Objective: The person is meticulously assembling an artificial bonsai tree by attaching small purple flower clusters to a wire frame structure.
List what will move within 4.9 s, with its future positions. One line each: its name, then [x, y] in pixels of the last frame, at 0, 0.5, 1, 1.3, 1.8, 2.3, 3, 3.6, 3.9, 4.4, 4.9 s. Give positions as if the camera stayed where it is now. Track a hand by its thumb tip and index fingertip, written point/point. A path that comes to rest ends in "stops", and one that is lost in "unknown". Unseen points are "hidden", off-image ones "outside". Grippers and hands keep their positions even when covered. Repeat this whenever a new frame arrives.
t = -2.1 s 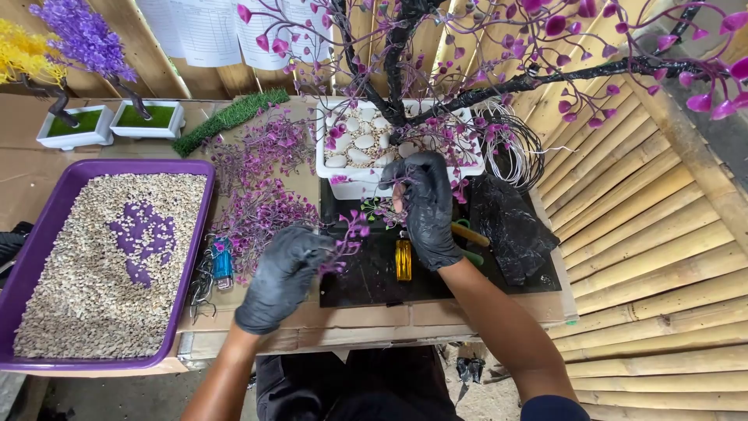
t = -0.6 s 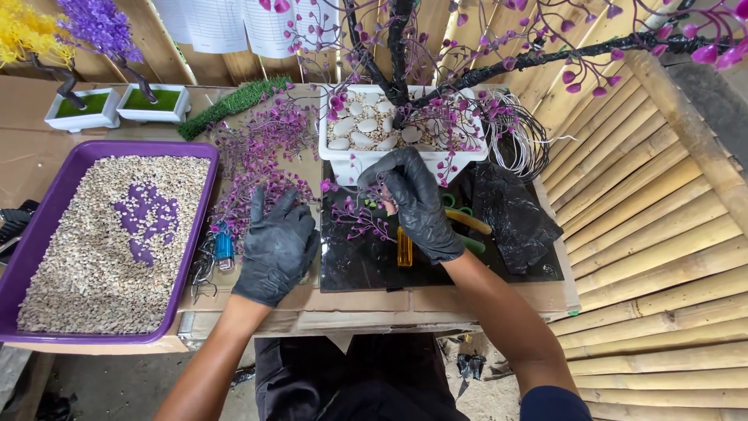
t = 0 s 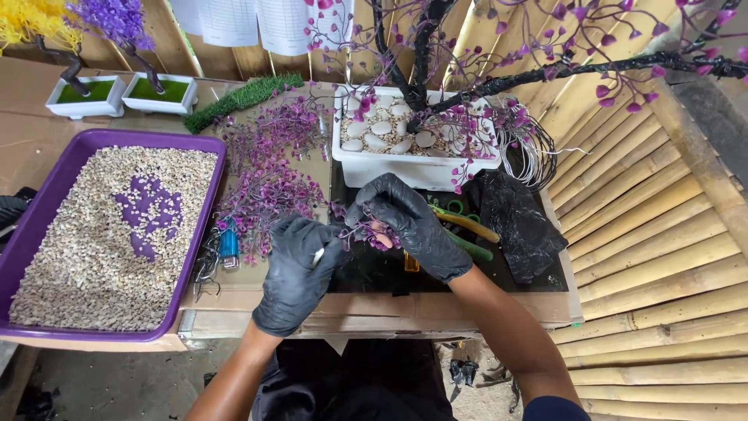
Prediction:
purple flower sprig: [367, 232] [337, 215] [354, 219] [356, 219] [366, 215] [356, 228] [363, 226] [356, 237] [364, 234] [363, 222] [386, 220]
left hand: [342, 242]/[340, 236] [292, 221]/[292, 227] [322, 224]/[319, 239] [336, 223]/[323, 227] [292, 240]/[273, 227] [326, 221]/[334, 194] [344, 235]/[340, 201] [335, 229]/[336, 205] [326, 229]/[316, 209] [313, 229]/[304, 221] [348, 225]/[348, 227]
right hand: [369, 199]/[360, 195] [349, 227]/[347, 203] [352, 216]/[357, 197] [362, 198]/[378, 189] [365, 187]/[372, 174] [351, 211]/[357, 195] [350, 229]/[352, 226] [349, 227]/[350, 216] [357, 203]/[352, 198] [345, 232]/[344, 214] [362, 222]/[353, 201]

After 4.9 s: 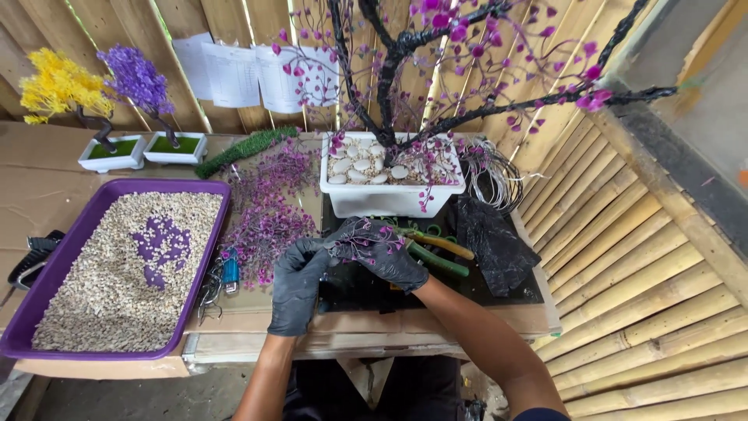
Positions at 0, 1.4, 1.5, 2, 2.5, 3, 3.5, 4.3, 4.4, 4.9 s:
purple flower sprig: [367, 240] [362, 180] [378, 166] [387, 147] [377, 177] [397, 199] [402, 214] [410, 224] [406, 228] [411, 268]
left hand: [334, 245]/[334, 246] [313, 210]/[322, 206] [318, 203]/[329, 197] [312, 190]/[325, 188] [313, 207]/[322, 206] [346, 225]/[352, 233] [397, 238]/[392, 223] [406, 249]/[401, 246] [402, 252]/[400, 256] [398, 280]/[390, 289]
right hand: [346, 242]/[338, 225] [333, 212]/[335, 197] [339, 199]/[344, 183] [356, 161]/[360, 152] [400, 171]/[397, 172] [422, 192]/[415, 193] [407, 230]/[404, 229] [414, 226]/[407, 219] [412, 230]/[403, 227] [484, 214]/[473, 218]

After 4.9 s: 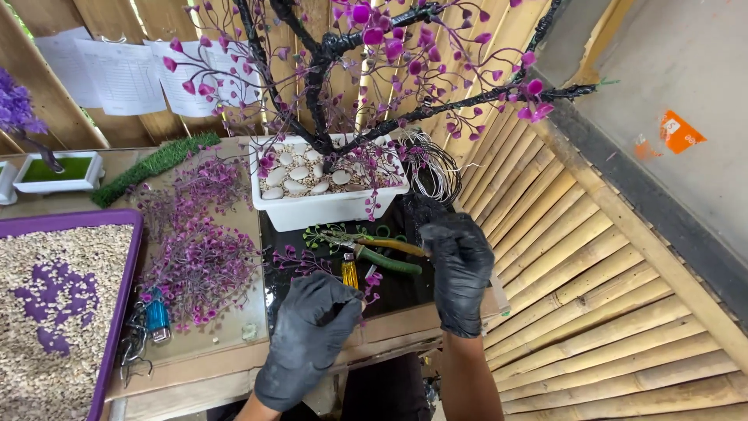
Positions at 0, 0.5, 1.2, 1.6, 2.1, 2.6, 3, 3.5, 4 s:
purple flower sprig: [369, 287] [361, 272] [277, 283] [254, 273] [279, 281] [287, 288] [279, 287] [296, 293] [289, 296]
left hand: [358, 301]/[350, 312] [335, 285]/[341, 277] [239, 287]/[234, 274] [209, 287]/[202, 277] [247, 293]/[238, 283] [250, 301]/[243, 291] [242, 306]/[228, 301] [252, 311]/[243, 305] [251, 317]/[242, 309]
right hand: [439, 226]/[429, 232] [458, 262]/[459, 287] [359, 303]/[355, 309] [530, 324]/[598, 297] [375, 308]/[397, 264] [452, 288]/[438, 282] [527, 299]/[546, 283] outside/[297, 410] [334, 371]/[326, 366]

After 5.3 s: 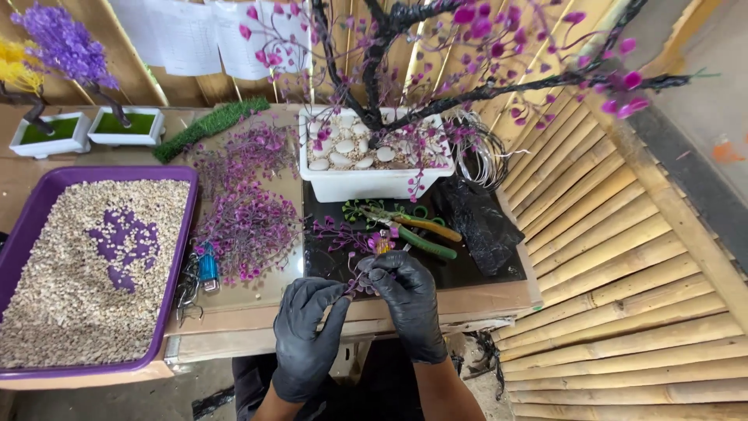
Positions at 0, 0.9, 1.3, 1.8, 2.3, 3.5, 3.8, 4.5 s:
purple flower sprig: [372, 257] [359, 248] [364, 209] [422, 92] outside outside outside outside
left hand: [344, 300]/[344, 292] [340, 274]/[361, 284] [359, 257]/[362, 257] [332, 166]/[329, 182] outside [354, 1]/outside [361, 4]/outside [365, 9]/outside
right hand: [371, 269]/[369, 265] [378, 229]/[330, 252] [360, 229]/[365, 224] [342, 149]/[347, 124] outside outside outside outside

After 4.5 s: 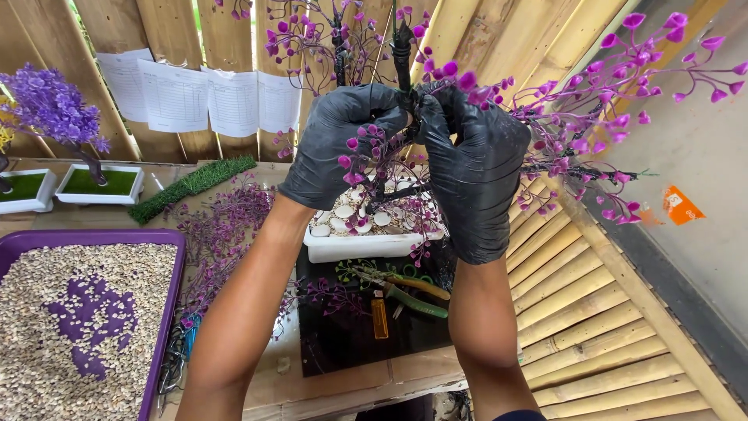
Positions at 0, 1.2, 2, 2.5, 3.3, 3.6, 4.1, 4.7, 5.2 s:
purple flower sprig: [456, 80] [476, 37] [459, 22] [440, 40] [481, 37] stops
left hand: [404, 120]/[406, 97] [330, 107]/[350, 97] [337, 125]/[371, 106] [374, 131]/[399, 122] [327, 133]/[365, 113] [294, 129]/[360, 112] [267, 133]/[334, 109] [132, 229]/[201, 188] [176, 347]/[202, 316]
right hand: [431, 96]/[432, 98] [418, 141]/[438, 87] [419, 138]/[429, 85] [387, 147]/[401, 148] [387, 193]/[426, 131] [391, 168]/[432, 110] [434, 200]/[468, 150] [378, 310]/[381, 300] [376, 309]/[378, 314]

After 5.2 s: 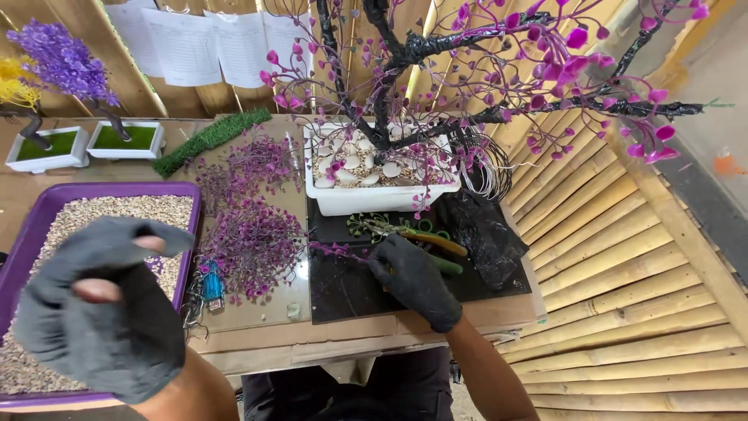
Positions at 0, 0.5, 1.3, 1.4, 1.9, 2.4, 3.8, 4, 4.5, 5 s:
purple flower sprig: [337, 250] [360, 232] [306, 239] [304, 240] [317, 244] [358, 259] stops
purple flower sprig: hidden hidden hidden [260, 255] [258, 243] [262, 267] [247, 265] [162, 235] outside outside
left hand: [95, 279]/[144, 253] [275, 281]/[257, 267] [261, 292]/[263, 283] [263, 293]/[264, 283] [219, 296]/[236, 271] [309, 275]/[306, 275] [311, 261]/[307, 254] [263, 230]/[256, 244] outside outside
right hand: [373, 259]/[375, 264] [383, 256]/[384, 262] [307, 242]/[297, 241] [317, 252]/[305, 253] [327, 254]/[323, 254] [335, 274]/[329, 263] [329, 277]/[328, 264] [339, 268]/[338, 254] [365, 180]/[378, 160] [381, 72]/[385, 32]

